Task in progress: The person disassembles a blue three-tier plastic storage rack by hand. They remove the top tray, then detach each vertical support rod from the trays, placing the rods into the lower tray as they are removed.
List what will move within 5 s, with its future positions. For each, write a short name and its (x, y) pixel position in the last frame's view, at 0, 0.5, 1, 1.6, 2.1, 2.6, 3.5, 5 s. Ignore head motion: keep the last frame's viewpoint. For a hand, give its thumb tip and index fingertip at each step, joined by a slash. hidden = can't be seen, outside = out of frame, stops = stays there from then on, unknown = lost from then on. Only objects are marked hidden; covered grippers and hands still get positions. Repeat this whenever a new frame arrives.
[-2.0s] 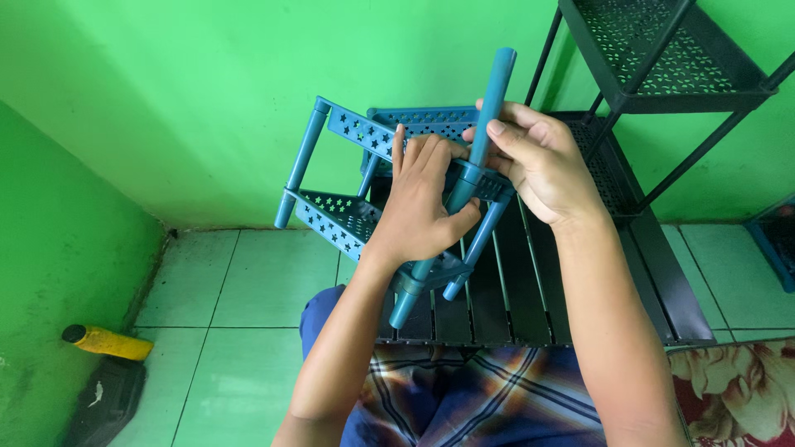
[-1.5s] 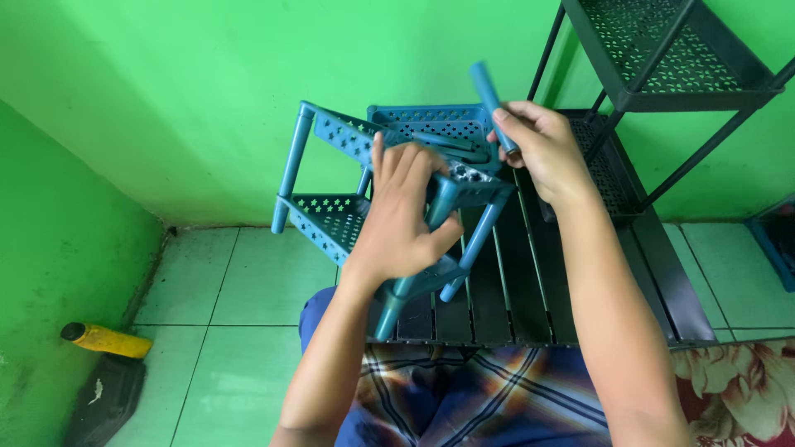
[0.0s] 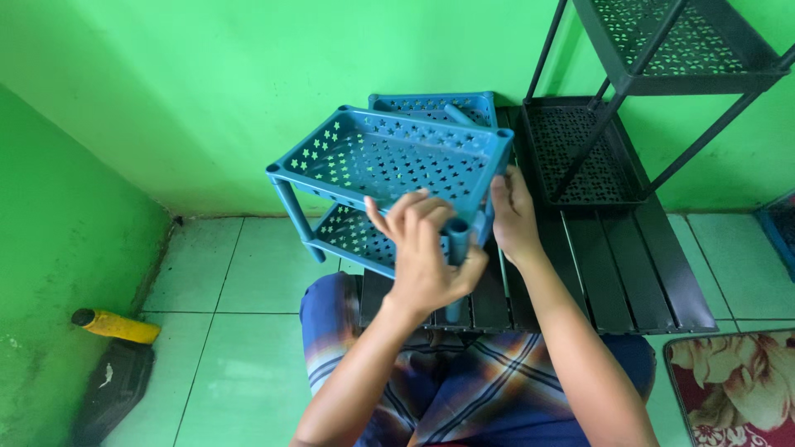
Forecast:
blue star-pattern tray with long rods: (391, 164) (420, 165) (427, 163) (427, 160) (434, 126) (440, 118) (415, 137) (436, 122)
blue star-pattern tray with short feet: (373, 238) (410, 239) (421, 241) (420, 245) (415, 232) (369, 210) (372, 221) (370, 192)
left hand: (473, 241)/(450, 211) (471, 263)/(449, 224) (324, 197)/(313, 181) (315, 188)/(304, 177) (337, 140)/(307, 111) (502, 170)/(488, 101) (510, 180)/(501, 163) (438, 215)/(419, 185)
right hand: (496, 177)/(486, 174) (510, 173)/(510, 155) (517, 176)/(521, 160) (515, 183)/(522, 164) (546, 177)/(521, 190) (539, 177)/(513, 190) (530, 170)/(507, 192) (539, 168)/(505, 184)

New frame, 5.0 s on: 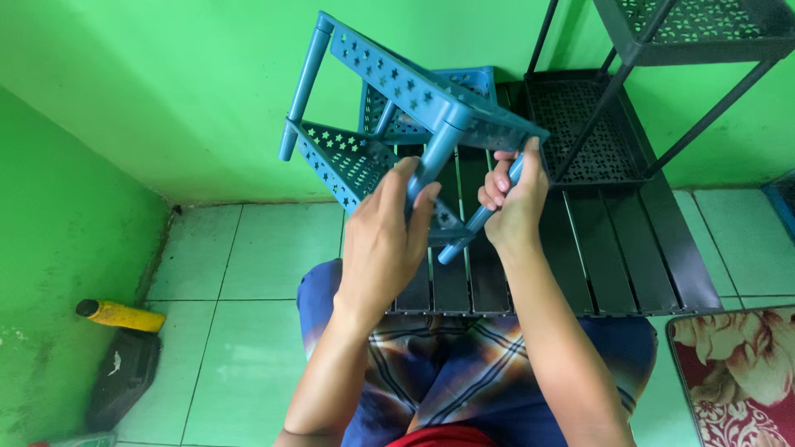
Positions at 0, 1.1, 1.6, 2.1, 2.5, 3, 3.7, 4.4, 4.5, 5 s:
blue star-pattern tray with long rods: (429, 93) (423, 79) (401, 56) (386, 85) (417, 79) (421, 83) (422, 85) (433, 95) (433, 97) (431, 103)
blue star-pattern tray with short feet: (363, 171) (407, 183) (403, 168) (404, 203) (412, 194) (420, 186) (425, 181) (430, 181) (429, 182) (424, 186)
left hand: (434, 191)/(413, 160) (391, 189)/(366, 165) (315, 174)/(306, 153) (247, 161)/(270, 145) (248, 149)/(274, 130) (320, 172)/(307, 149) (326, 181)/(316, 167) (333, 170)/(273, 146) (338, 160)/(279, 128) (347, 151)/(319, 135)
right hand: (539, 140)/(503, 158) (533, 157)/(532, 143) (550, 166)/(517, 149) (501, 125)/(504, 111) (525, 130)/(520, 142) (521, 138)/(516, 133) (527, 142)/(520, 142) (534, 163)/(528, 164) (534, 165)/(527, 168) (530, 175)/(517, 172)

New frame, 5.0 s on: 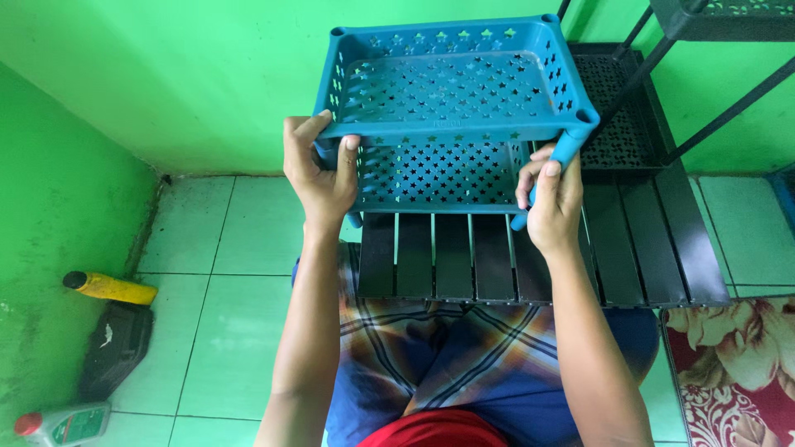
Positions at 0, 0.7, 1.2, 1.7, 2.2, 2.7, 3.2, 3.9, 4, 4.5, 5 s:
blue star-pattern tray with long rods: (450, 83) (440, 79) (437, 78) (433, 77) (434, 79) (422, 80) (406, 74) (435, 81) (447, 85) (450, 75) (459, 94)
blue star-pattern tray with short feet: (437, 174) (434, 172) (430, 173) (429, 175) (427, 178) (426, 187) (417, 209) (421, 215) (421, 217) (424, 222) (464, 212)
left hand: (356, 133)/(326, 114) (341, 114)/(311, 97) (330, 110)/(306, 104) (269, 92)/(301, 86) (267, 84)/(300, 87) (240, 86)/(278, 87) (227, 42)/(278, 59) (290, 23)/(318, 50) (306, 25)/(320, 47) (323, 20)/(318, 54) (352, 46)/(356, 56)
right hand: (551, 167)/(535, 162) (601, 177)/(540, 164) (571, 177)/(515, 168) (554, 177)/(513, 186) (592, 194)/(517, 189) (544, 139)/(543, 116) (544, 135)/(519, 137) (556, 158)/(520, 146) (554, 154)/(516, 154) (547, 152)/(514, 165) (553, 183)/(540, 184)

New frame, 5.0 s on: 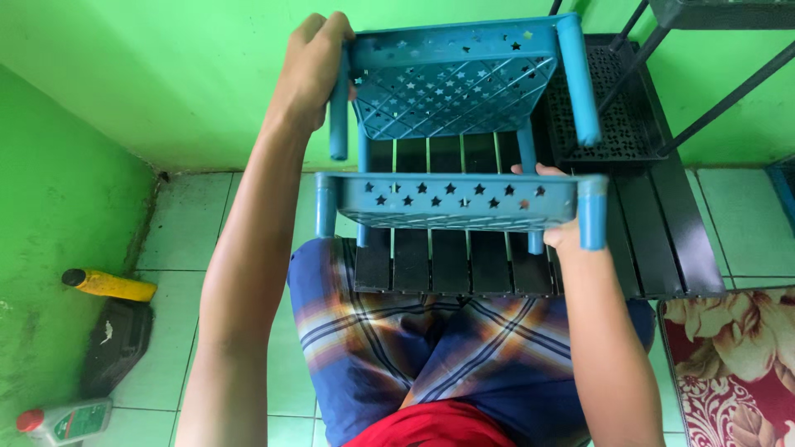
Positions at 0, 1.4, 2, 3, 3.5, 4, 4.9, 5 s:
blue star-pattern tray with long rods: (450, 79) (448, 90) (444, 89) (399, 74) (417, 108) (422, 109) (435, 115) (434, 113)
blue star-pattern tray with short feet: (457, 201) (475, 181) (462, 179) (476, 143) (490, 164) (497, 178) (523, 207) (522, 207)
left hand: (341, 31)/(345, 43) (361, 167)/(346, 129) (371, 162)/(356, 134) (367, 201)/(326, 144) (398, 240)/(408, 240) (410, 255)/(423, 247) (388, 202)/(335, 165) (400, 181)/(361, 155)
right hand: (545, 170)/(532, 171) (588, 197)/(584, 206) (437, 168)/(448, 145) (459, 39)/(482, 68) (466, 99)/(483, 113) (486, 127)/(501, 138) (521, 170)/(524, 179) (520, 170)/(522, 179)

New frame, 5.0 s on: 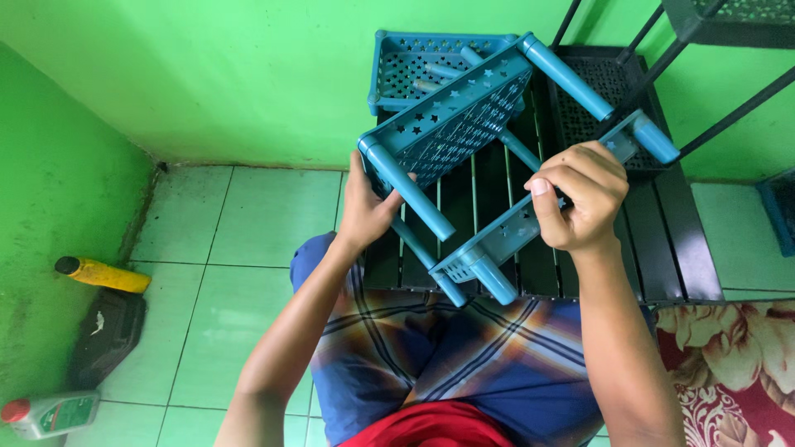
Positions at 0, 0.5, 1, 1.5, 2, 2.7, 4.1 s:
blue star-pattern tray with long rods: (450, 118) (431, 110) (398, 109) (309, 74) (303, 59) (350, 74) (402, 82)
blue star-pattern tray with short feet: (537, 212) (546, 213) (556, 214) (509, 209) (461, 188) (458, 180) (464, 161)
left hand: (413, 182)/(376, 155) (385, 166)/(360, 133) (360, 168)/(335, 142) (285, 132)/(249, 116) (300, 108)/(261, 94) (316, 106)/(290, 97) (392, 145)/(373, 130)
right hand: (537, 176)/(538, 185) (567, 184)/(559, 177) (589, 208)/(581, 192) (532, 242)/(529, 221) (452, 246)/(456, 234) (465, 227)/(478, 209) (445, 190)/(457, 178)

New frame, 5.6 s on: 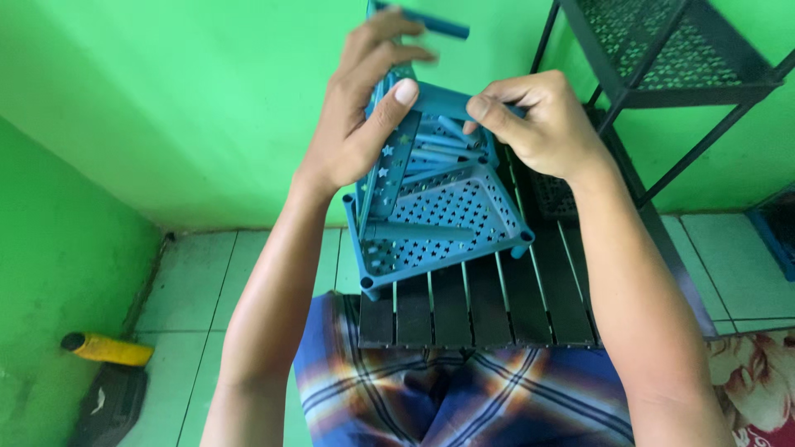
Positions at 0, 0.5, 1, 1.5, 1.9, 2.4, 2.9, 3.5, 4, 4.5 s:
blue star-pattern tray with long rods: (388, 149) (387, 127) (379, 131) (386, 120) (389, 139) (385, 136) (378, 143) (380, 148) (374, 143) (387, 127)
left hand: (408, 100)/(419, 67) outside/(389, 32) outside/(391, 32) (384, 21)/outside (403, 16)/(417, 21) (393, 45)/(396, 3) (389, 47)/(397, 19) (384, 38)/(394, 37) (363, 17)/(382, 56) (400, 56)/(407, 23)
right hand: (472, 107)/(474, 128) (481, 32)/(474, 81) (455, 51)/(460, 96) (454, 54)/(464, 72) (457, 124)/(494, 122) (454, 97)/(478, 112) (440, 123)/(475, 126) (436, 107)/(452, 109) (481, 62)/(495, 122) (495, 44)/(504, 104)

